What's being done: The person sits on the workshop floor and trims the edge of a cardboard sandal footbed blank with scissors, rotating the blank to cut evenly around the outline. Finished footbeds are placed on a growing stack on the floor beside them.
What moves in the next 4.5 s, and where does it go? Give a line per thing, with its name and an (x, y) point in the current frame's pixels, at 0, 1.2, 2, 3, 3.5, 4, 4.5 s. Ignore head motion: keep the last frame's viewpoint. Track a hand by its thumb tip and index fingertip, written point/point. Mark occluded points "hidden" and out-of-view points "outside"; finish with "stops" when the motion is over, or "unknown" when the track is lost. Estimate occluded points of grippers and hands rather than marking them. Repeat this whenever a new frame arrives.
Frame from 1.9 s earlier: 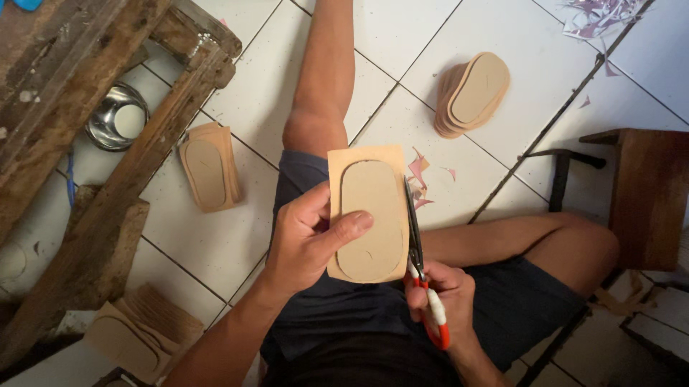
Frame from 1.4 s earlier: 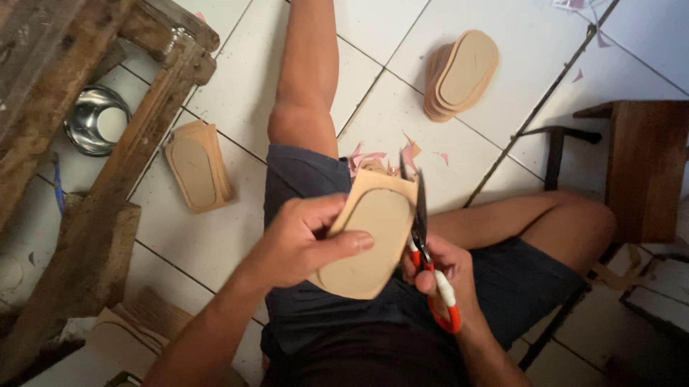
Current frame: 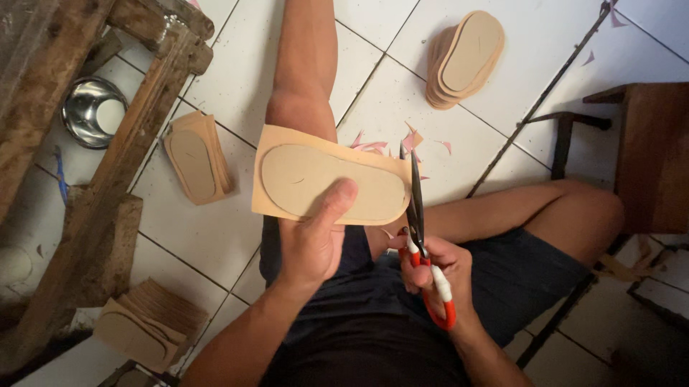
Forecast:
red-handled scissors: (420, 247) (421, 255) (426, 253) (416, 242) (419, 243) (417, 252) (480, 222)
tan cardboard footbed blank: (332, 180) (364, 180) (364, 228) (333, 167) (335, 178) (324, 168) (409, 195)
left hand: (347, 187)/(350, 157) (359, 177)/(365, 158) (366, 225)/(382, 200) (354, 177)/(346, 152) (367, 182)/(360, 142) (349, 191)/(357, 151) (369, 209)/(378, 184)
right hand: (418, 272)/(391, 240) (415, 277)/(399, 256) (424, 281)/(402, 246) (427, 270)/(392, 244) (418, 269)/(391, 236) (413, 283)/(397, 257) (436, 230)/(442, 228)

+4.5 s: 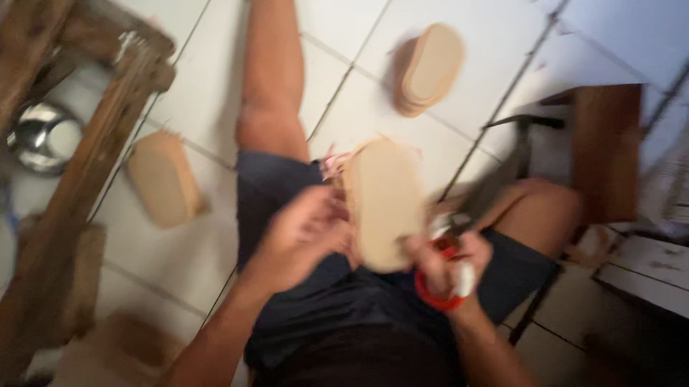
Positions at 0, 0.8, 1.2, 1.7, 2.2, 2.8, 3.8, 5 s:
red-handled scissors: (454, 229) (387, 191) (378, 217) (367, 256) (396, 261) (396, 263) (401, 267) (410, 203)
tan cardboard footbed blank: (385, 204) (435, 58) stops
tan cardboard footbed blank: (163, 181) (163, 181) (145, 183) (280, 181) (322, 200) (327, 201) (310, 245) (332, 268)
left hand: (346, 225)/(353, 198) (153, 187)/(100, 170) (145, 201)/(86, 184) (254, 195)/(247, 158) (305, 204)/(304, 172) (321, 210)/(323, 184) (319, 249)/(337, 221) (333, 280)/(335, 263)
right hand: (414, 239)/(419, 237) (367, 195)/(373, 199) (366, 226)/(371, 237) (375, 288)/(348, 263) (394, 286)/(376, 265) (392, 286)/(380, 265) (404, 302)/(385, 270) (378, 234)/(378, 204)

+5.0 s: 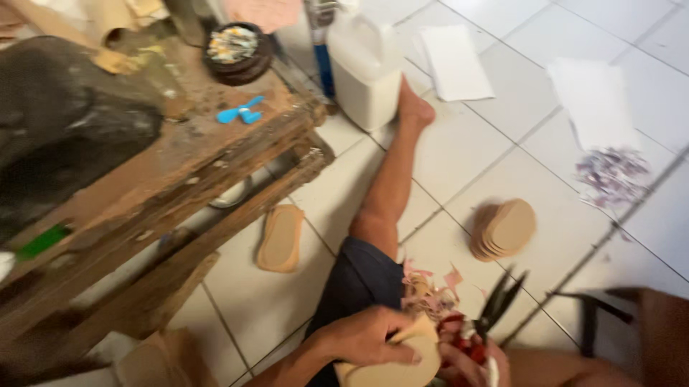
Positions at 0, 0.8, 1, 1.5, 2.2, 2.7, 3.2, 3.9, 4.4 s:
red-handled scissors: (480, 328) (514, 318) (521, 322) (501, 329) (458, 337) (469, 346) (465, 361) (469, 363) (476, 372)
tan cardboard footbed blank: (398, 360) (422, 315) (429, 312) (421, 286) (402, 275) (417, 271) (419, 248) (444, 279) (454, 302)
left hand: (411, 360)/(411, 348) (437, 332)/(420, 279) (447, 333)/(430, 281) (440, 301)/(442, 276) (424, 287)/(428, 282) (435, 286)/(435, 263) (432, 274)/(438, 256) (443, 275)/(451, 259) (452, 306)/(457, 287)
right hand: (446, 345)/(450, 319) (458, 292)/(453, 285) (468, 292)/(459, 288) (461, 309)/(449, 309) (464, 371)/(433, 339) (474, 379)/(441, 342) outside/(445, 367) outside/(448, 365) outside/(454, 381)

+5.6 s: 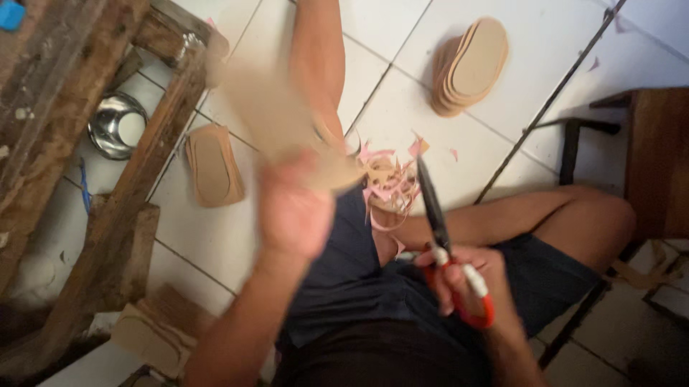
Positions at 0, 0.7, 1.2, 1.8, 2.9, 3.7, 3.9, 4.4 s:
red-handled scissors: (442, 245) (427, 241) (429, 248) (440, 254) (515, 114) (385, 229) (387, 237) (405, 235)
tan cardboard footbed blank: (282, 118) (346, 189) (340, 166) (349, 171) (474, 57) stops
tan cardboard footbed blank: (212, 166) (212, 166) (212, 166) (212, 166) (212, 166) (265, 164) (323, 188) (353, 225)
left hand: (309, 155)/(311, 134) (374, 192)/(370, 156) (371, 188)/(376, 159) (374, 204)/(386, 161) (271, 152)/(267, 135) (222, 162)/(221, 141) (286, 189)/(295, 158) (336, 230)/(346, 195)
right hand: (451, 268)/(424, 262) (433, 279)/(402, 253) (434, 283)/(402, 242) (436, 286)/(418, 267) (494, 104)/(487, 112) (393, 243)/(388, 257) (397, 269)/(376, 254) (421, 288)/(383, 232)

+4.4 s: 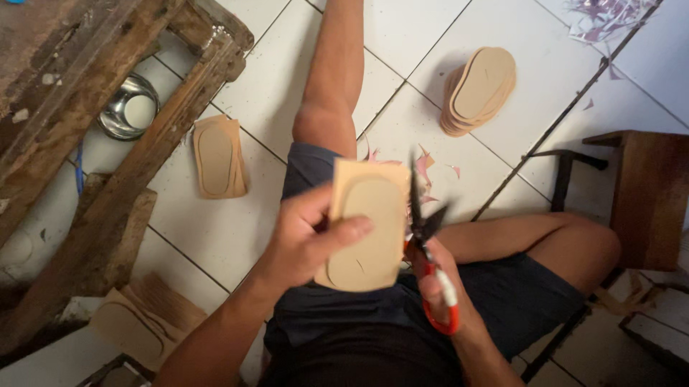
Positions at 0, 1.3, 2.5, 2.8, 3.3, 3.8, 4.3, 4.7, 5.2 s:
red-handled scissors: (420, 239) (425, 250) (433, 247) (436, 245) (439, 248) (433, 273) (434, 263) (445, 260) (441, 265)
tan cardboard footbed blank: (364, 227) (376, 236) (370, 178) (374, 195) (379, 179) (371, 156) (396, 188) (414, 228) (388, 229)
left hand: (361, 225)/(372, 194) (383, 232)/(389, 222) (387, 189)/(383, 164) (396, 205)/(392, 169) (400, 196)/(404, 162) (374, 174)/(385, 160) (391, 192)/(397, 174) (404, 227)/(414, 186) (382, 232)/(396, 216)
right hand: (435, 289)/(396, 235) (431, 286)/(408, 263) (446, 282)/(401, 248) (444, 283)/(408, 252) (448, 287)/(416, 263) (431, 306)/(416, 280) (435, 293)/(415, 277) (445, 292)/(424, 276) (442, 297)/(418, 267)

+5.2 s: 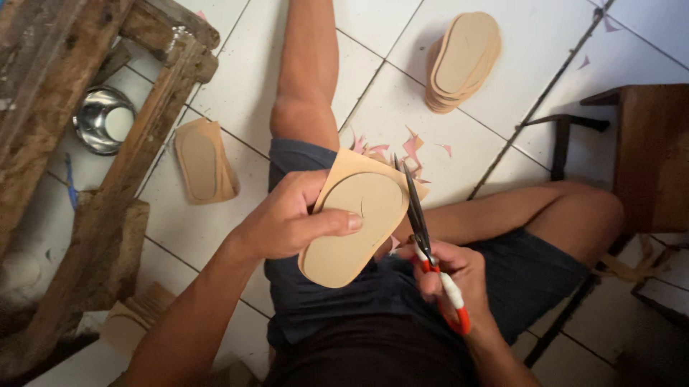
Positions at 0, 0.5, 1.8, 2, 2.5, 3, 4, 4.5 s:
red-handled scissors: (425, 249) (437, 237) (416, 236) (416, 243) (459, 216) (485, 196) (444, 128) (423, 159)
tan cardboard footbed blank: (355, 220) (332, 175) (331, 173) (324, 165) (401, 220) (429, 178) (473, 45) (473, 45)
left hand: (352, 223)/(368, 205) (310, 154)/(317, 138) (364, 192)/(369, 155) (352, 189)/(362, 151) (363, 210)/(380, 208) (372, 188)/(379, 175) (448, 173)/(436, 127) (411, 149)/(410, 127)
right hand: (426, 282)/(404, 253) (435, 257)/(421, 256) (416, 272)/(396, 246) (415, 281)/(402, 252) (420, 240)/(419, 235) (454, 202)/(459, 207) (423, 134)/(429, 139) (395, 159)/(406, 174)

